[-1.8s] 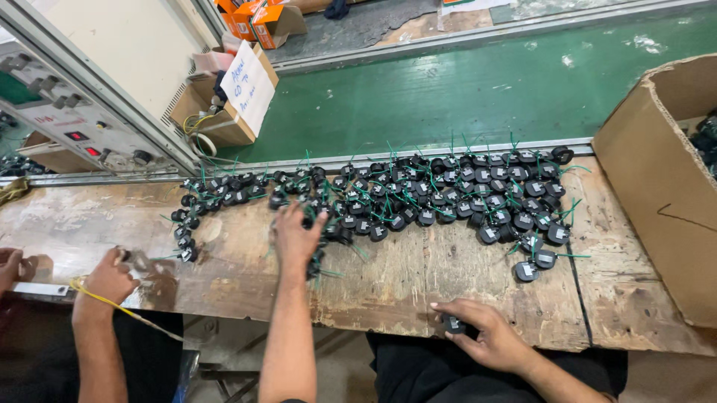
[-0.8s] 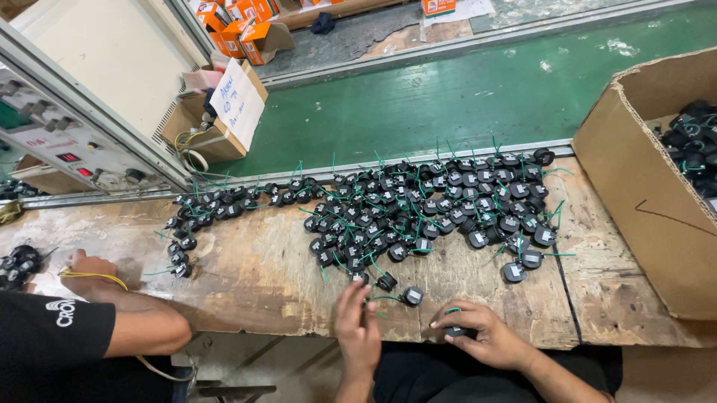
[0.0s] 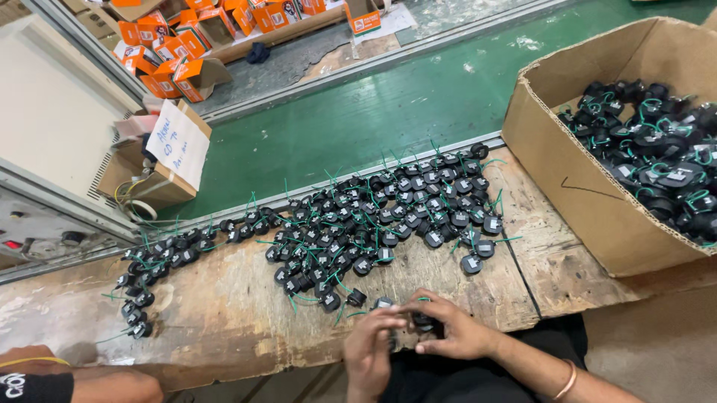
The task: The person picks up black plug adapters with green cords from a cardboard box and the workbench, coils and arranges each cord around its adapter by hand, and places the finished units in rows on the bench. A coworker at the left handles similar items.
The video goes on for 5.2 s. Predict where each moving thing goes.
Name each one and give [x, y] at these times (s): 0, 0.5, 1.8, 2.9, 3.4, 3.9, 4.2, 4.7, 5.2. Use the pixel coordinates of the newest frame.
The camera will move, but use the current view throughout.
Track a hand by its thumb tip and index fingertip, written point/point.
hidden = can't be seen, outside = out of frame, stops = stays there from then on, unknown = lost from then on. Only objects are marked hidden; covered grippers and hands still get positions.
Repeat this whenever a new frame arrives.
black adapter with green cord: [394, 336] [421, 337] [444, 332] [439, 340] [440, 337] [447, 322] [448, 299] stops
black adapter with green cord: [330, 301] [330, 301] [328, 324] [416, 341] [419, 337] [423, 325] [426, 293] [429, 297] [425, 287]
black adapter with green cord: [356, 298] [356, 298] [356, 298] [356, 298] [356, 298] [356, 298] [356, 298] [371, 295] [426, 312]
black adapter with green cord: [384, 305] [384, 305] [384, 305] [384, 305] [384, 305] [384, 305] [384, 305] [385, 305] [406, 325]
left hand: [377, 328]/[384, 321] [419, 332]/[404, 329] [343, 304]/[329, 303] [417, 331]/[399, 326] [427, 342]/[404, 335] [359, 312]/[349, 312] [358, 304]/[346, 295] [370, 313]/[366, 295] [395, 301]/[394, 294]
right hand: [417, 351]/[403, 319] [417, 352]/[409, 327] [423, 349]/[423, 332] [418, 353]/[410, 326] [424, 358]/[415, 333] [430, 346]/[415, 324] [434, 312]/[418, 291] [435, 313]/[419, 290] [439, 306]/[415, 280]

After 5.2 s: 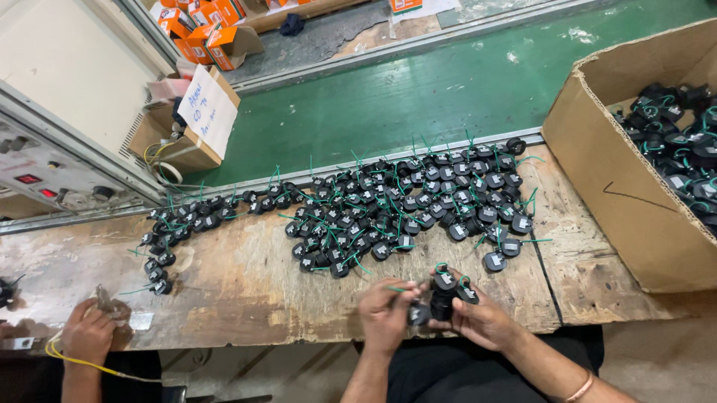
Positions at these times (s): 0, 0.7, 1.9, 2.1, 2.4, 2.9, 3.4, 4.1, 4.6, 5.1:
black adapter with green cord: [467, 294] [467, 312] [476, 296] [475, 297] [466, 314] [468, 306] [470, 298] [462, 303] [463, 298] [477, 296]
black adapter with green cord: [445, 280] [447, 300] [463, 278] [463, 278] [455, 297] hidden hidden hidden hidden hidden
black adapter with green cord: [440, 305] [431, 317] [442, 286] [442, 286] hidden hidden hidden hidden hidden hidden
black adapter with green cord: [418, 315] hidden [435, 304] [439, 305] [429, 317] [462, 289] [439, 306] hidden hidden hidden
black adapter with green cord: hidden hidden hidden hidden [322, 260] [322, 260] [327, 267] [426, 300] [440, 280] [437, 299]
left hand: [408, 290]/[408, 283] [417, 305]/[404, 301] [429, 281]/[422, 277] [420, 296]/[423, 287] [431, 299]/[418, 300] [340, 276]/[322, 270] [335, 283]/[327, 274] [410, 272]/[408, 268] [433, 293]/[427, 287] [347, 278]/[336, 272]
right hand: [453, 300]/[430, 272] [437, 322]/[427, 297] [449, 305]/[443, 267] [446, 305]/[444, 267] [433, 316]/[437, 284] [471, 282]/[461, 253] [446, 309]/[441, 277] [448, 309]/[428, 263] [434, 301]/[435, 254] [449, 302]/[449, 254]

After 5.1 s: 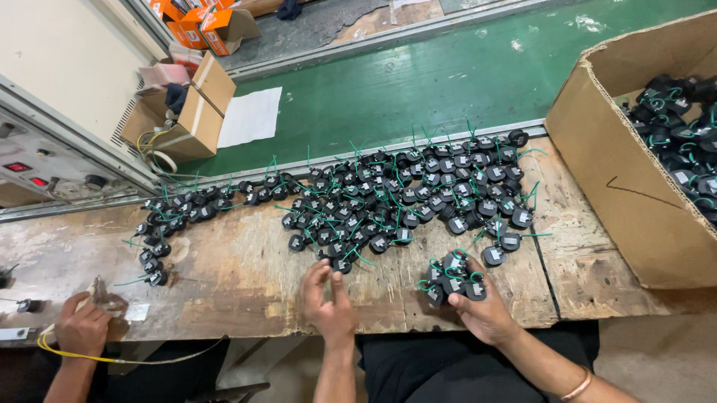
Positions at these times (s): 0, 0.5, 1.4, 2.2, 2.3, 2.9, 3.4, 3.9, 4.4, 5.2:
black adapter with green cord: [326, 256] [330, 265] [434, 307] [437, 309] [435, 312] [439, 315] [444, 309] hidden hidden hidden
black adapter with green cord: [343, 265] [348, 267] [353, 274] [353, 274] [352, 274] [428, 312] [431, 304] [437, 309] [441, 305] hidden
black adapter with green cord: hidden hidden [340, 249] [340, 249] [340, 249] [340, 249] [340, 249] [340, 249] [351, 275] [435, 306]
left hand: [345, 270]/[333, 264] [348, 264]/[318, 258] [427, 287]/[428, 280] [341, 272]/[334, 267] [352, 273]/[339, 265] [414, 299]/[421, 289] [432, 305]/[418, 301] [345, 261]/[326, 246] [363, 276]/[353, 261] [424, 309]/[416, 301]
right hand: [447, 296]/[448, 247] [624, 217]/[663, 158] [423, 318]/[416, 274] [429, 323]/[424, 304] [431, 323]/[423, 301] [426, 326]/[420, 291] [423, 321]/[421, 293] [430, 322]/[420, 296] [432, 316]/[419, 300] [425, 323]/[422, 298]

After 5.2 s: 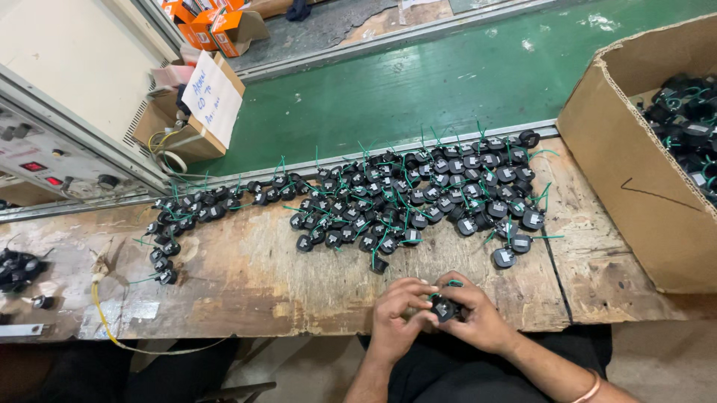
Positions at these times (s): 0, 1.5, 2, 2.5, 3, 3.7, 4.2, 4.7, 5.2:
black adapter with green cord: [444, 308] [470, 309] [471, 312] [478, 312] hidden hidden hidden hidden hidden
black adapter with green cord: [379, 265] [361, 289] [442, 303] [449, 305] hidden hidden hidden hidden hidden
black adapter with green cord: hidden [374, 253] [374, 253] [374, 253] [376, 253] [438, 304] [439, 312] [447, 302] [448, 312]
left hand: [432, 311]/[424, 302] [367, 285]/[372, 272] [438, 303]/[432, 297] [381, 290]/[373, 282] [377, 268]/[375, 258] [432, 287]/[439, 280] [440, 302]/[424, 299] [445, 302]/[435, 295] [395, 258]/[382, 247]
right hand: [433, 325]/[430, 300] [439, 323]/[434, 294] [437, 320]/[433, 289] [449, 318]/[445, 292] [657, 227]/[673, 199] [429, 322]/[422, 281] [435, 321]/[430, 301] [437, 317]/[435, 299] [438, 325]/[435, 305]

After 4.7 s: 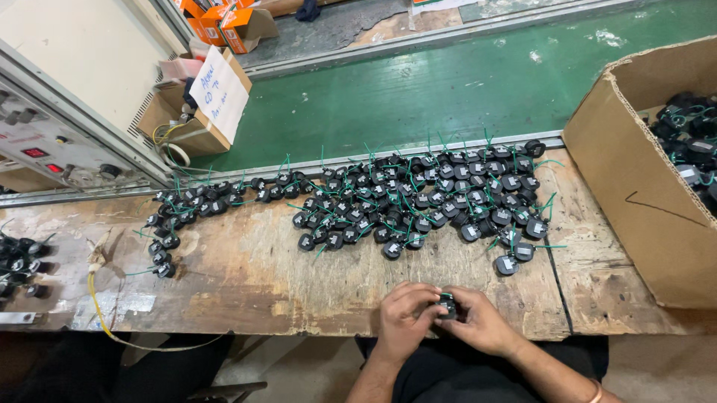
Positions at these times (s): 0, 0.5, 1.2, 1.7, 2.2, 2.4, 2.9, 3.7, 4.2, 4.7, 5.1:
black adapter with green cord: [446, 307] [447, 317] [451, 311] [464, 315] hidden hidden hidden hidden hidden hidden hidden
black adapter with green cord: [392, 250] [392, 250] [381, 276] [412, 295] [447, 317] [454, 315] [451, 311] [450, 310] hidden hidden hidden
black adapter with green cord: hidden hidden hidden hidden hidden hidden hidden [392, 311] [447, 314] [460, 326] [469, 315]
black adapter with green cord: hidden hidden hidden hidden hidden hidden [354, 259] [378, 275] [378, 275] [378, 275] [386, 305]
left hand: [444, 307]/[434, 299] [395, 262]/[382, 250] [394, 272]/[387, 265] [455, 296]/[452, 290] [451, 305]/[435, 301] [400, 287]/[389, 281] [355, 268]/[337, 240] [404, 305]/[397, 297] [438, 322]/[429, 312] [364, 299]/[377, 287] [382, 288]/[380, 279]
right hand: [435, 322]/[433, 304] [436, 330]/[434, 310] [442, 320]/[431, 299] [443, 323]/[441, 301] [443, 329]/[439, 304] [445, 327]/[442, 308] [445, 322]/[435, 307] [433, 335]/[427, 297] [434, 338]/[432, 309] [436, 342]/[448, 323] [442, 332]/[432, 294]

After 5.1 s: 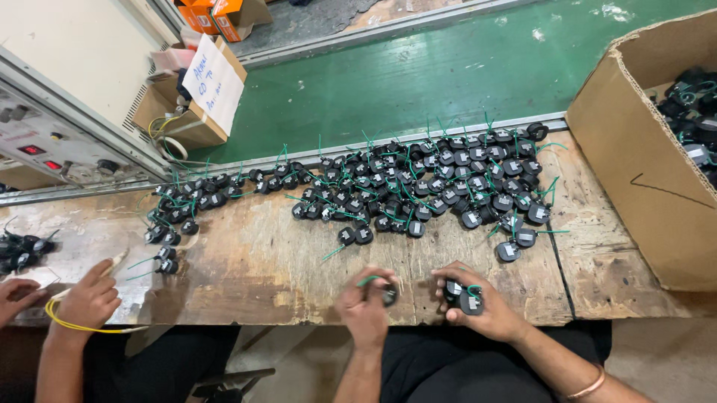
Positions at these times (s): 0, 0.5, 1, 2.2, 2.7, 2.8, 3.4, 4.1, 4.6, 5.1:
black adapter with green cord: [472, 302] [462, 310] [487, 287] [479, 289] [478, 296] [482, 292] hidden hidden hidden hidden
black adapter with green cord: [388, 294] [441, 301] [469, 274] [462, 274] [459, 285] [463, 282] hidden hidden hidden hidden
black adapter with green cord: [346, 236] [346, 236] [346, 236] [445, 293] [441, 301] [445, 298] hidden hidden hidden hidden
black adapter with green cord: [363, 235] [363, 235] [363, 235] [363, 235] [363, 235] [363, 235] [363, 235] [370, 261] [442, 293] [443, 301]
left hand: [384, 278]/[381, 268] [432, 297]/[424, 289] [335, 266]/[310, 255] [423, 291]/[422, 285] [431, 293]/[423, 289] [434, 294]/[426, 287] [377, 257]/[349, 225] [371, 258]/[346, 235] [432, 280]/[437, 271] [439, 285]/[423, 278]
right hand: [445, 319]/[434, 282] [436, 319]/[434, 288] [462, 293]/[454, 266] [454, 295]/[446, 260] [445, 303]/[439, 276] [451, 298]/[445, 270] outside [474, 302]/[472, 268] [433, 306]/[427, 285] [437, 313]/[433, 292]

